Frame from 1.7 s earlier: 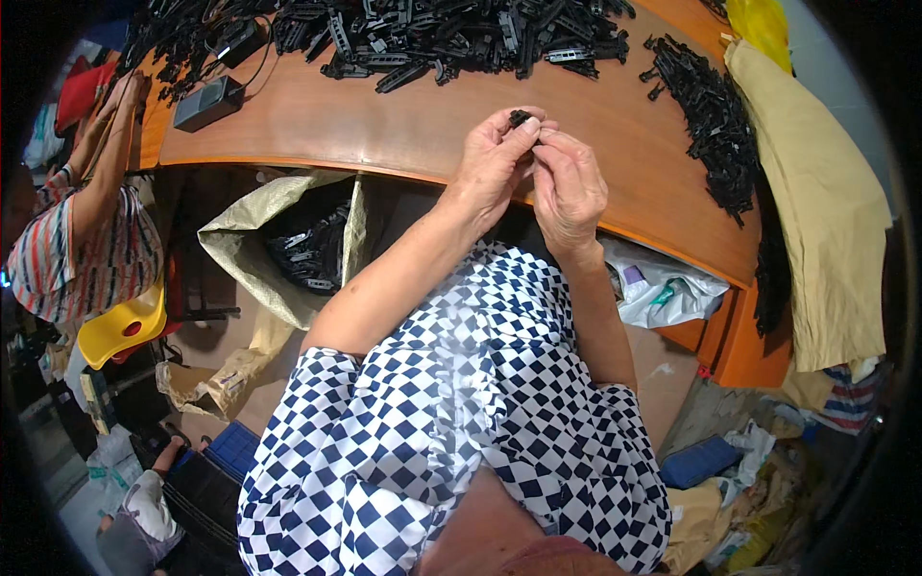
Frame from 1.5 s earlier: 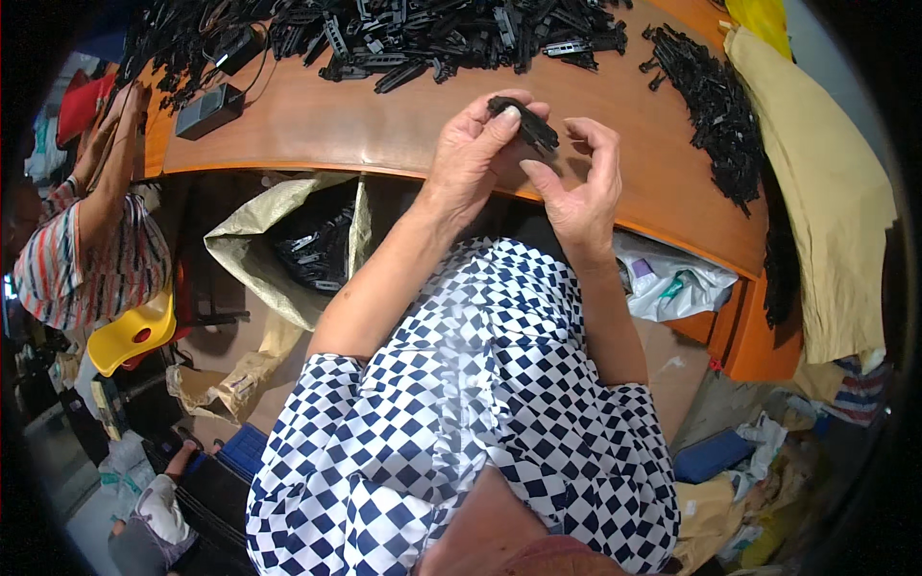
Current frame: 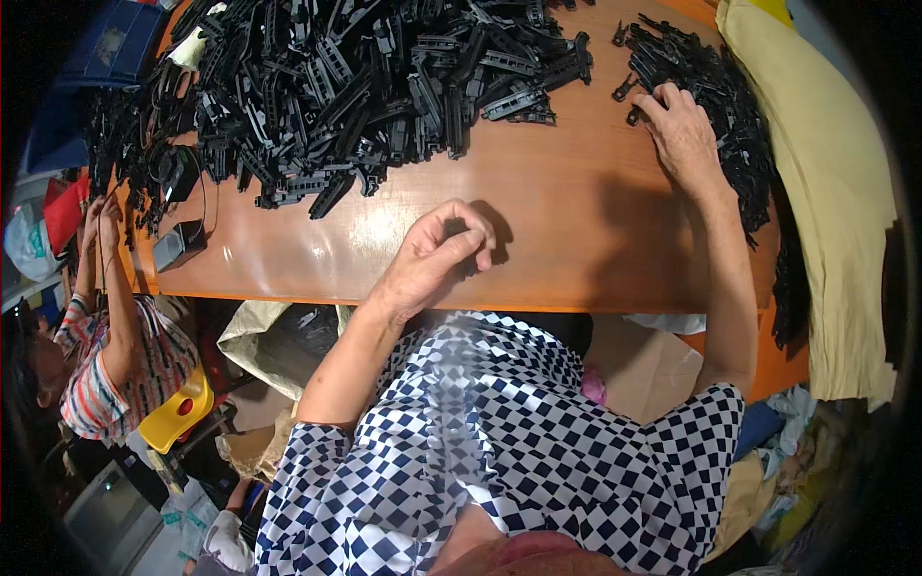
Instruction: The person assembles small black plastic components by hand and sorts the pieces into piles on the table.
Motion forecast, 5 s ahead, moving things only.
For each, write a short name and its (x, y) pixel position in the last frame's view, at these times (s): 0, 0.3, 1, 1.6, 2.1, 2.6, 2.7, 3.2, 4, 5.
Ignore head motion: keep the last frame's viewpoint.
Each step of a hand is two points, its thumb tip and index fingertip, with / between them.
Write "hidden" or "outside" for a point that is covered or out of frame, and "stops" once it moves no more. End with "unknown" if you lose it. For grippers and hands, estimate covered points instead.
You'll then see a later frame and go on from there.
long black slotted plastic piece: (511, 104) (510, 63) (480, 115) (476, 152) (443, 162) (437, 167) (436, 167) (434, 185) (411, 236) hidden
small black plastic lever: (634, 115) (633, 108) (525, 131) (518, 135) hidden hidden hidden hidden hidden hidden
small black plastic lever: (624, 89) (624, 89) (624, 89) (624, 89) (624, 89) (624, 89) (624, 89) (624, 89) (624, 89) (566, 139)
left hand: (478, 229)/(475, 236) (518, 126)/(514, 110) (507, 112)/(498, 116) (501, 154)/(487, 132) (461, 153)/(461, 144) (455, 155)/(459, 145) (454, 155)/(455, 144) (455, 185)/(460, 170) (385, 225)/(414, 199) (447, 113)/(463, 101)
right hand: (660, 116)/(645, 97) (647, 116)/(645, 101) (538, 145)/(526, 124) (522, 168)/(516, 151) (483, 166)/(474, 157) (473, 169)/(469, 156) (477, 172)/(476, 152) (470, 192)/(470, 183) (415, 252)/(432, 227) (577, 151)/(577, 139)

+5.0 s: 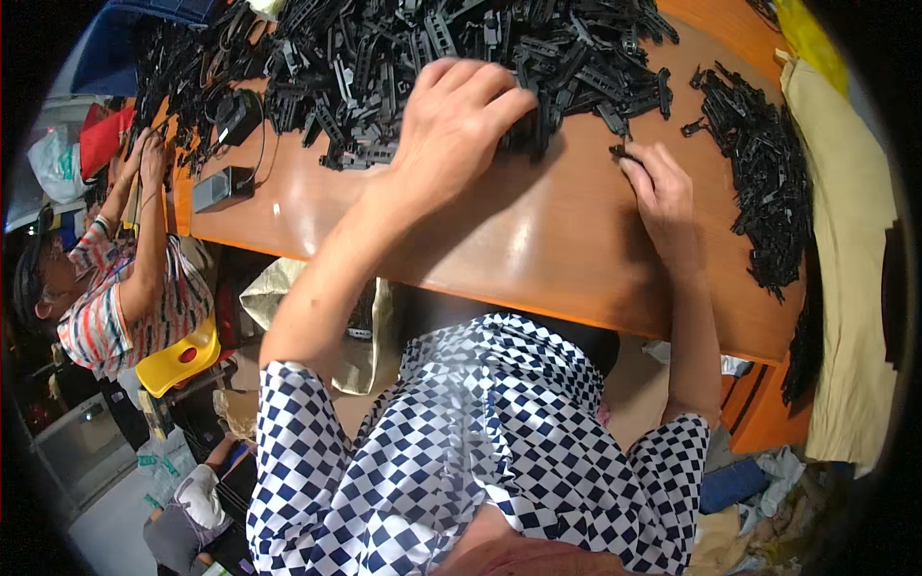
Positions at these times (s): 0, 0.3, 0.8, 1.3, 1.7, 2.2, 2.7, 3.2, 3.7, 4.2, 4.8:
small black plastic lever: (621, 153) (604, 170) (588, 144) (566, 155) hidden hidden hidden hidden hidden hidden hidden
long black slotted plastic piece: hidden hidden (564, 110) (552, 123) (550, 151) (580, 179) (644, 163) hidden hidden hidden hidden
small black plastic lever: (693, 128) (693, 128) (693, 128) (693, 128) (693, 128) (693, 128) (693, 128) (689, 127) (710, 148) (699, 159) (649, 161)
long black slotted plastic piece: hidden hidden hidden hidden hidden hidden hidden hidden (687, 107) (679, 123) (635, 150)
left hand: (504, 108)/(523, 98) (537, 78)/(506, 64) (567, 117)/(557, 109) (547, 139)/(546, 125) (569, 166)/(567, 150) (587, 179)/(592, 159) (651, 154)/(656, 147) (668, 63)/(656, 59) (710, 97)/(692, 77) (696, 133)/(674, 118) (655, 168)/(647, 156)
right hand: (627, 165)/(628, 152) (612, 185)/(606, 174) (598, 154)/(587, 133) (574, 170)/(570, 153) (572, 184)/(573, 176) (560, 203)/(571, 171) (626, 182)/(628, 167) (696, 132)/(697, 111) (710, 160)/(701, 143) (703, 177)/(696, 152) (652, 185)/(659, 169)

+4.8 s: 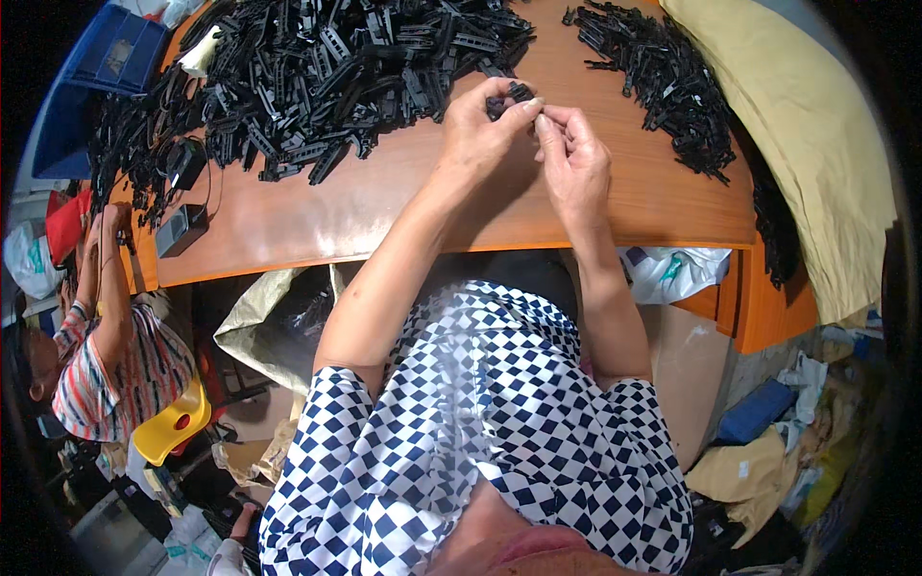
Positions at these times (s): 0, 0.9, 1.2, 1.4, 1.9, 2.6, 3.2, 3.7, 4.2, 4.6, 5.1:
long black slotted plastic piece: (514, 96) (480, 68) hidden hidden hidden hidden hidden hidden hidden hidden hidden
long black slotted plastic piece: hidden (524, 50) (529, 53) (533, 54) (542, 59) (494, 113) (403, 152) (392, 181) (299, 293) hidden hidden
small black plastic lever: (601, 65) (593, 72) (590, 87) (589, 97) (571, 79) hidden hidden hidden hidden hidden hidden
left hand: (535, 103)/(528, 98) (500, 60)/(500, 60) (526, 65)/(537, 57) (511, 73)/(507, 65) (559, 68)/(559, 67) (518, 117)/(513, 101) (387, 156)/(395, 133) (368, 181)/(383, 161) (306, 291)/(299, 284) (314, 292)/(302, 285) (265, 210)/(231, 198)
right hand: (540, 119)/(543, 106) (599, 91)/(592, 69) (593, 83)/(575, 65) (597, 97)/(593, 83) (584, 88)/(597, 81) (528, 134)/(527, 130) (402, 184)/(420, 146) (399, 201)/(410, 182) (459, 194)/(461, 188) (471, 210)/(474, 210) (477, 219)/(479, 221)

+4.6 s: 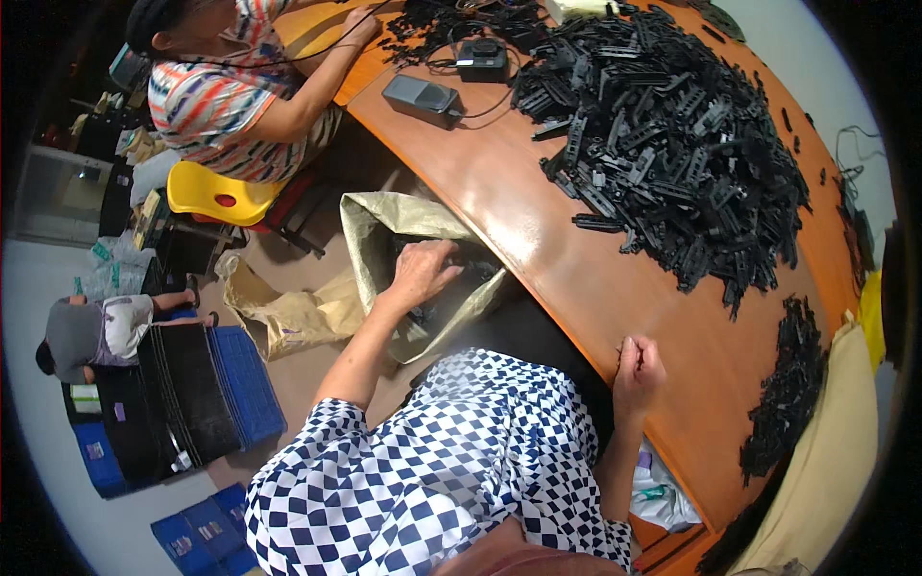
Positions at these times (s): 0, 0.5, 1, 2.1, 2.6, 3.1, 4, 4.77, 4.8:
left hand: (455, 264)/(452, 249) (543, 191)/(531, 151) (569, 35)/(532, 30) (599, 80)/(578, 79) (589, 81)/(573, 78) (583, 172)/(565, 145) (601, 176)/(585, 143) (599, 186)/(575, 157) (598, 185)/(574, 155)
right hand: (630, 342)/(631, 344) (633, 352)/(631, 354) (620, 364)/(623, 361) (629, 351)/(629, 352) (632, 346)/(633, 347) (638, 347)/(638, 349) (678, 376)/(682, 375) (788, 326)/(792, 309) (788, 326)/(792, 311)

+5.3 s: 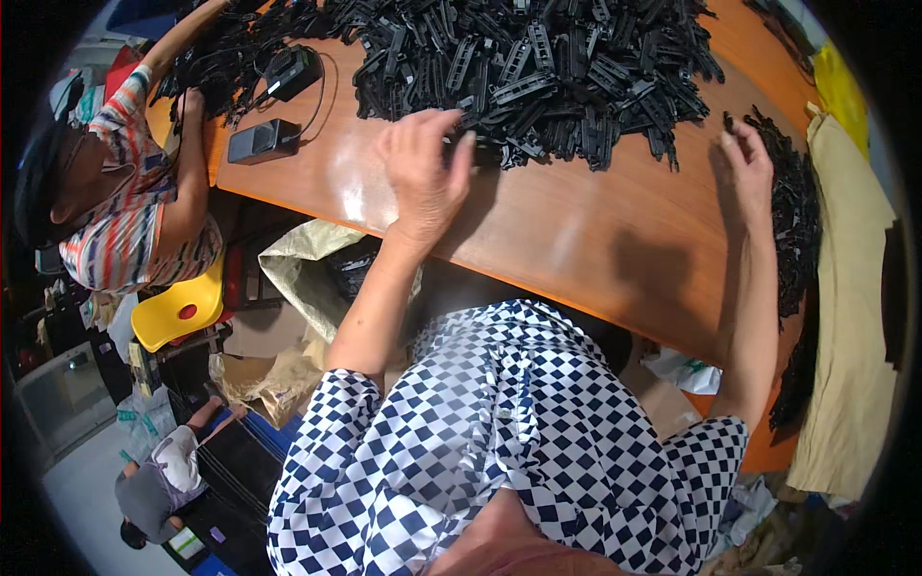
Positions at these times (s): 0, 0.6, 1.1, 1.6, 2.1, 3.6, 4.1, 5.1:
long black slotted plastic piece: hidden (483, 105) (506, 126) (537, 143) (563, 159) (632, 208) stops
small black plastic lever: (729, 124) (586, 172) (534, 145) hidden hidden hidden hidden hidden
left hand: (464, 137)/(455, 116) (491, 108)/(479, 104) (513, 121)/(502, 127) (555, 155)/(553, 137) (567, 158)/(574, 143) (625, 201)/(640, 190) stops
right hand: (725, 134)/(724, 124) (593, 185)/(589, 168) (540, 167)/(546, 142) (556, 165)/(550, 160) (557, 184)/(561, 159) (612, 231)/(639, 205) (616, 232)/(643, 205) (623, 227)/(649, 208)

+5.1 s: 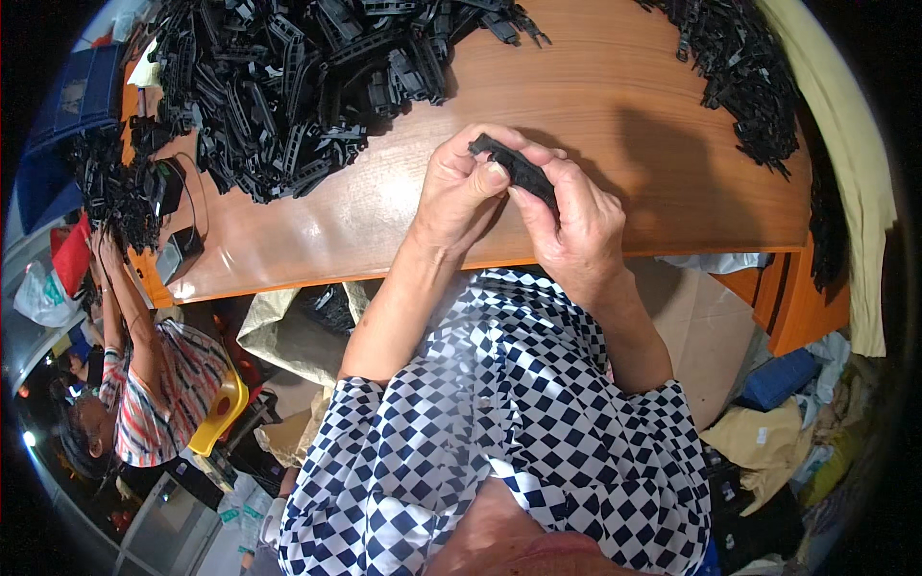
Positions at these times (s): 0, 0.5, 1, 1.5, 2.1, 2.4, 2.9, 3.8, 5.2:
long black slotted plastic piece: hidden hidden hidden hidden (364, 106) (378, 126) (431, 134) (470, 134) hidden
small black plastic lever: hidden hidden hidden (651, 17) (383, 116) (391, 123) hidden hidden hidden
left hand: (496, 173)/(518, 141) (499, 172)/(526, 142) (296, 111)/(287, 97) (283, 97)/(268, 95) (398, 132)/(375, 92) (404, 142)/(393, 114) (440, 142)/(435, 113) (426, 114)/(464, 87) (350, 132)/(335, 125)
right hand: (516, 188)/(534, 155) (516, 200)/(515, 179) (716, 79)/(711, 61) (664, 21)/(660, 10) (405, 127)/(391, 110) (419, 135)/(408, 123) (446, 163)/(451, 125) (611, 9)/outside (429, 136)/(433, 123)

